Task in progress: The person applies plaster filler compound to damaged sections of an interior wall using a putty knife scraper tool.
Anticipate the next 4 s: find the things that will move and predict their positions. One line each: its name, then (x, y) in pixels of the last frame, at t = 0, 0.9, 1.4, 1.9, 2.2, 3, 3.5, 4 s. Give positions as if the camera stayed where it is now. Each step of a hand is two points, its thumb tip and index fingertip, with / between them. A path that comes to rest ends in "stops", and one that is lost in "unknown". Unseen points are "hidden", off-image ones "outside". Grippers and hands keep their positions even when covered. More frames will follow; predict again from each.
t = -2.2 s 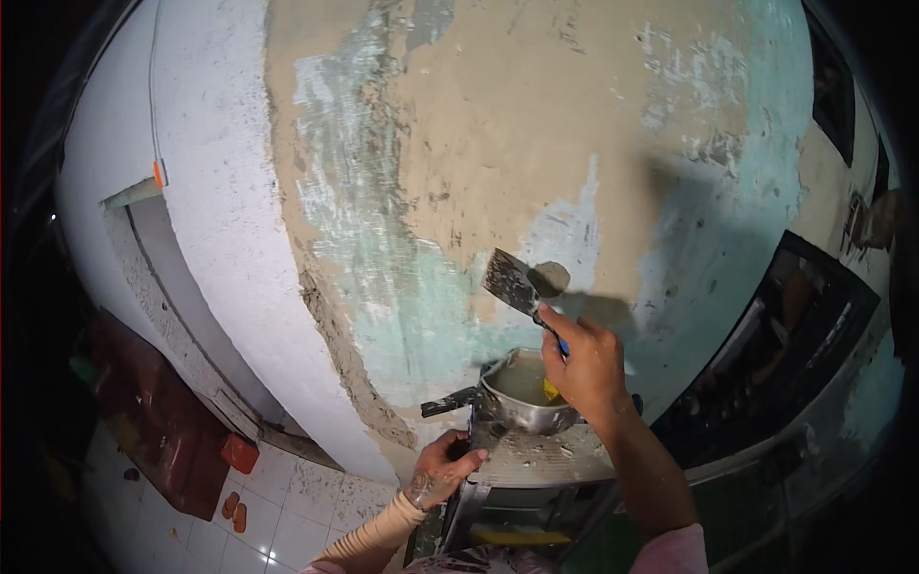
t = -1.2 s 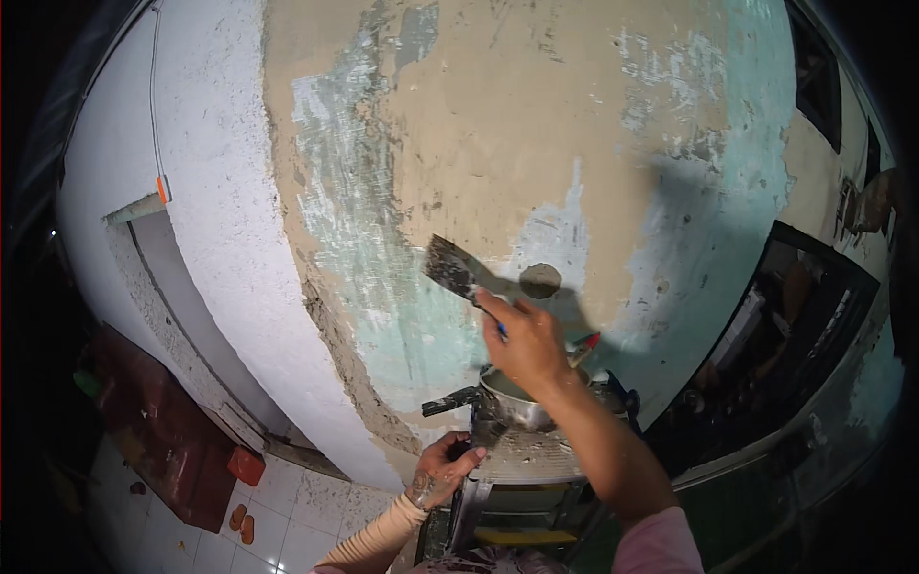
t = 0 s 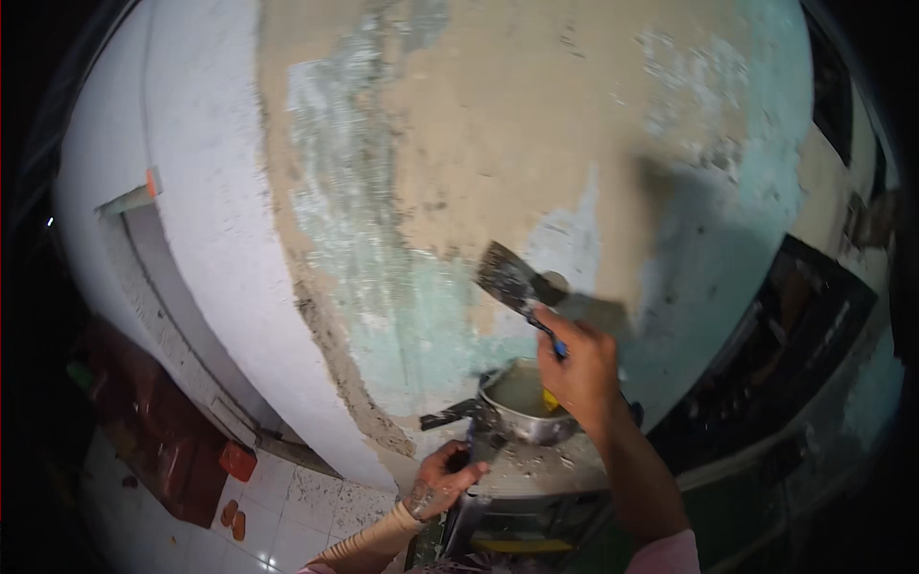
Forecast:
putty knife with blue-black handle: (523, 294) (534, 290) (497, 280) (517, 283) (472, 262) (447, 267) (551, 293) (639, 310)
right hand: (545, 335)/(541, 307) (553, 331)/(547, 299) (538, 326)/(530, 295) (545, 328)/(539, 299) (519, 311)/(509, 280) (488, 307)/(465, 278) (583, 335)/(589, 301) (661, 375)/(665, 335)

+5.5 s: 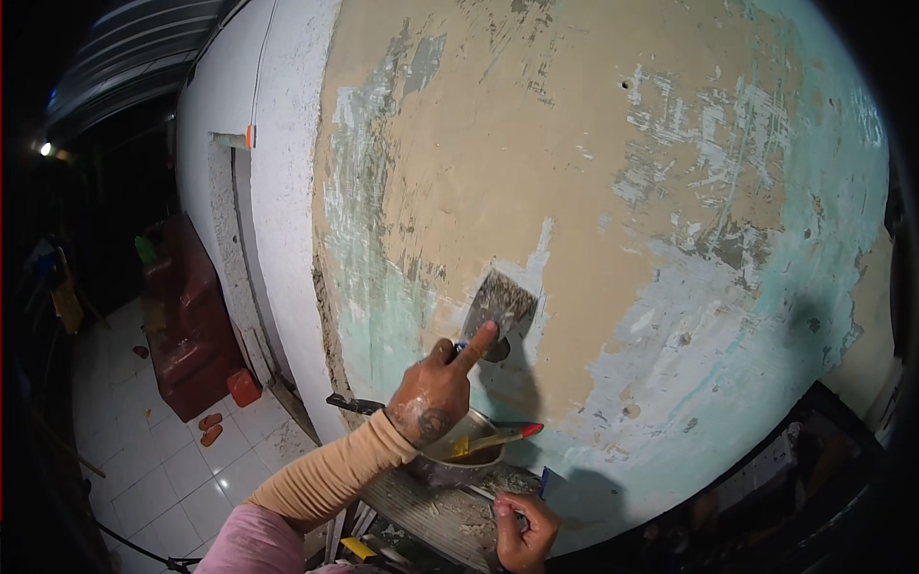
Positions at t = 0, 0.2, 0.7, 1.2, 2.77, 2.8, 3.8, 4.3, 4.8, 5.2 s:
putty knife with blue-black handle: (488, 324) (497, 286) (459, 303) (528, 378) (557, 298) (564, 299) (551, 280) (554, 262) (597, 281) (598, 279)
left hand: (455, 372)/(491, 317) (457, 348)/(495, 287) (422, 352)/(459, 303) (520, 415)/(518, 392) (372, 460)/(378, 441) (374, 460)/(381, 441) (375, 456)/(376, 447) stops
right hand: (503, 506)/(505, 497) (502, 507)/(504, 497) (504, 506)/(504, 498) (485, 481)/(534, 407) (588, 351)/(580, 322) (593, 352)/(585, 324) (593, 323)/(586, 296) (602, 318)/(591, 291) (635, 337)/(628, 309) (629, 330)/(617, 298)

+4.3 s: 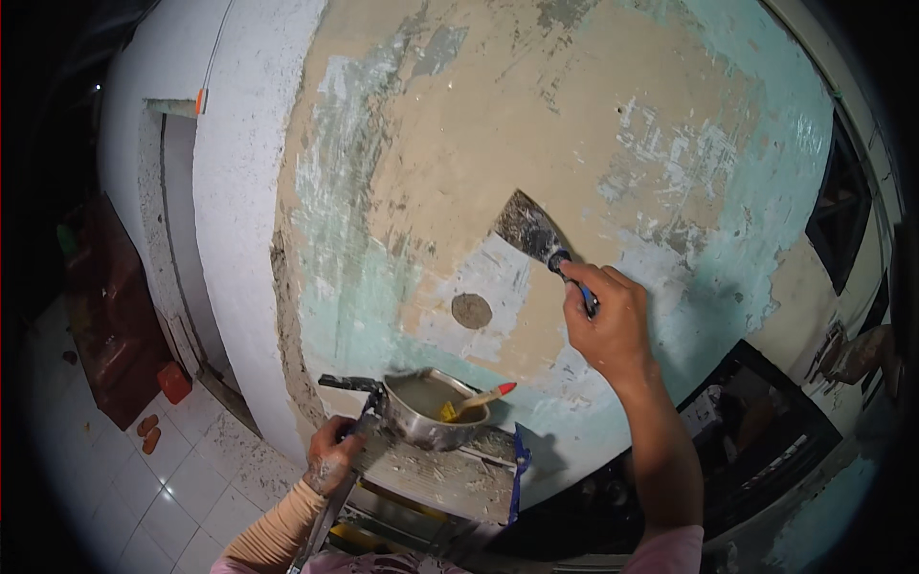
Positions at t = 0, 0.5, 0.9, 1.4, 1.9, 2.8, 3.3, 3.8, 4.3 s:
putty knife with blue-black handle: (547, 247) (582, 263) (585, 262) (583, 244) (579, 238) (540, 234) (521, 237) (524, 254) (542, 257)
left hand: (359, 439)/(354, 427) (361, 439)/(354, 429) (361, 443)/(356, 433) (361, 440)/(355, 430) (359, 441)/(355, 430) (361, 444)/(355, 432) (363, 442)/(357, 431) (368, 444)/(362, 425) (367, 442)/(376, 406)
right hand: (586, 292)/(579, 271) (613, 307)/(608, 286) (610, 301)/(602, 277) (604, 284)/(596, 264) (615, 275)/(606, 256) (592, 269)/(579, 251) (572, 280)/(560, 261) (572, 296)/(560, 274) (574, 301)/(565, 280)

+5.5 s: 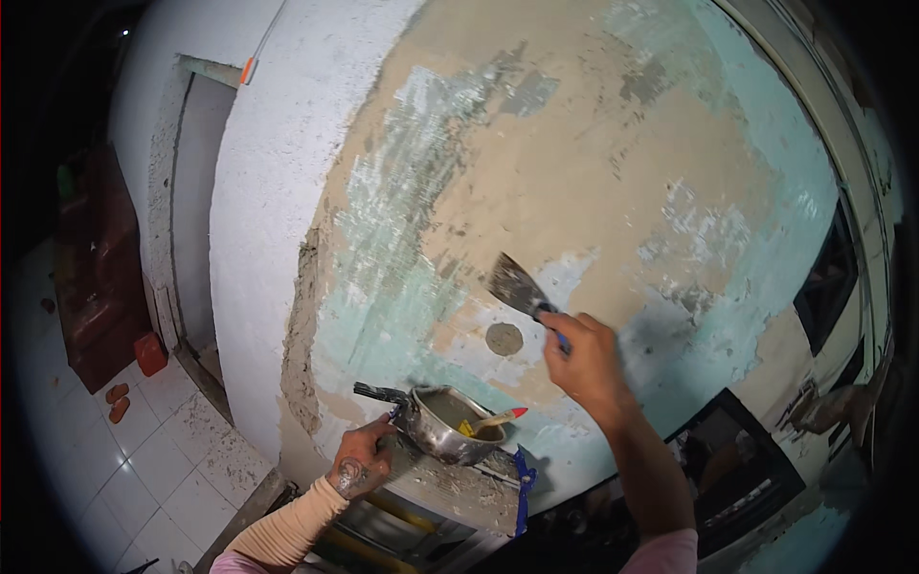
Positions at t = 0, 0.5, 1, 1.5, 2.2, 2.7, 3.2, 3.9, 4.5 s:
putty knife with blue-black handle: (528, 298) (565, 314) (562, 312) (557, 313) (557, 298) (572, 300) (572, 299) (580, 207) (609, 236)
right hand: (559, 338)/(553, 319) (588, 352)/(584, 335) (585, 351)/(581, 334) (575, 349)/(571, 333) (568, 333)/(565, 313) (586, 340)/(589, 322) (585, 349)/(589, 332) (584, 259)/(588, 242) (610, 282)/(614, 267)

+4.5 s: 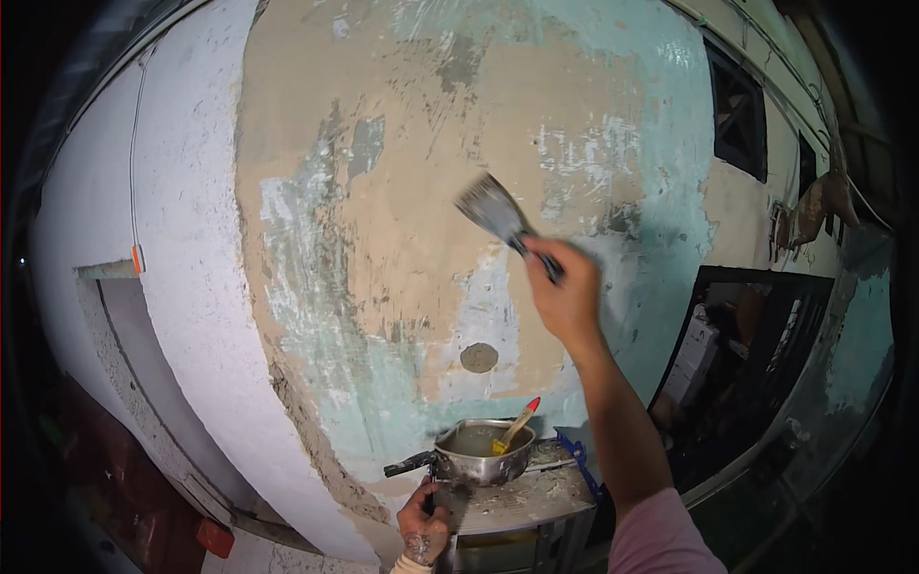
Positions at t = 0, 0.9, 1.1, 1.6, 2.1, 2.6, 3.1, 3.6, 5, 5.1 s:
putty knife with blue-black handle: (507, 225) (467, 321) (495, 348) (526, 335) (564, 369) (545, 365) (543, 372) (541, 361) (535, 356) (529, 328)
left hand: (439, 511)/(434, 488) (442, 507)/(438, 489) (439, 507)/(436, 488) (428, 511)/(427, 493) (422, 517)/(421, 499) (453, 501)/(441, 479) (546, 408)/(551, 371) (542, 396)/(551, 357) (532, 389)/(544, 350) (529, 377)/(544, 334)
right hand: (532, 263)/(528, 249) (500, 359)/(493, 343) (525, 377)/(518, 363) (558, 376)/(556, 362) (579, 404)/(580, 388) (561, 406)/(564, 379) (559, 421)/(556, 390) (554, 413)/(552, 377) (547, 397)/(547, 361) (544, 384)/(543, 348)

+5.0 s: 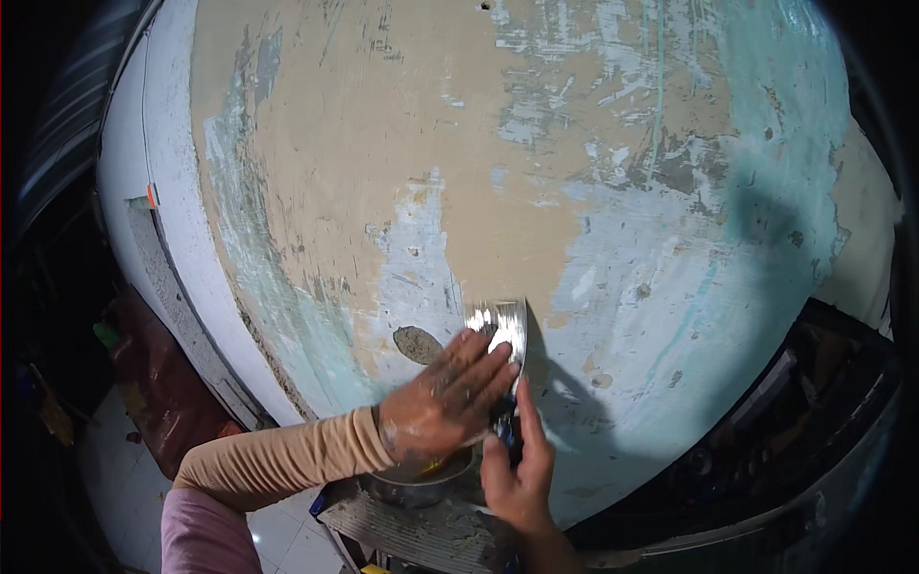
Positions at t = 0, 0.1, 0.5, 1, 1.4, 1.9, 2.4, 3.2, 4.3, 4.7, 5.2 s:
putty knife with blue-black handle: (501, 362) (502, 317) (513, 365) (505, 334) (503, 357) (504, 357) (510, 351) (503, 362) (486, 290) (495, 355) (472, 269)
left hand: (482, 407)/(511, 359) (482, 390)/(514, 335) (493, 420)/(523, 368) (489, 402)/(515, 342) (483, 419)/(514, 356) (481, 411)/(516, 352) (488, 406)/(521, 350) (485, 422)/(511, 362) (465, 369)/(499, 309) (471, 412)/(505, 355) (453, 336)/(485, 274)
right hand: (495, 428)/(523, 373) (495, 408)/(523, 351) (508, 438)/(530, 387) (500, 429)/(523, 372) (497, 440)/(527, 376) (493, 433)/(523, 372) (503, 434)/(526, 373) (500, 444)/(520, 387) (479, 383)/(506, 326) (481, 441)/(514, 382) (462, 365)/(503, 291)

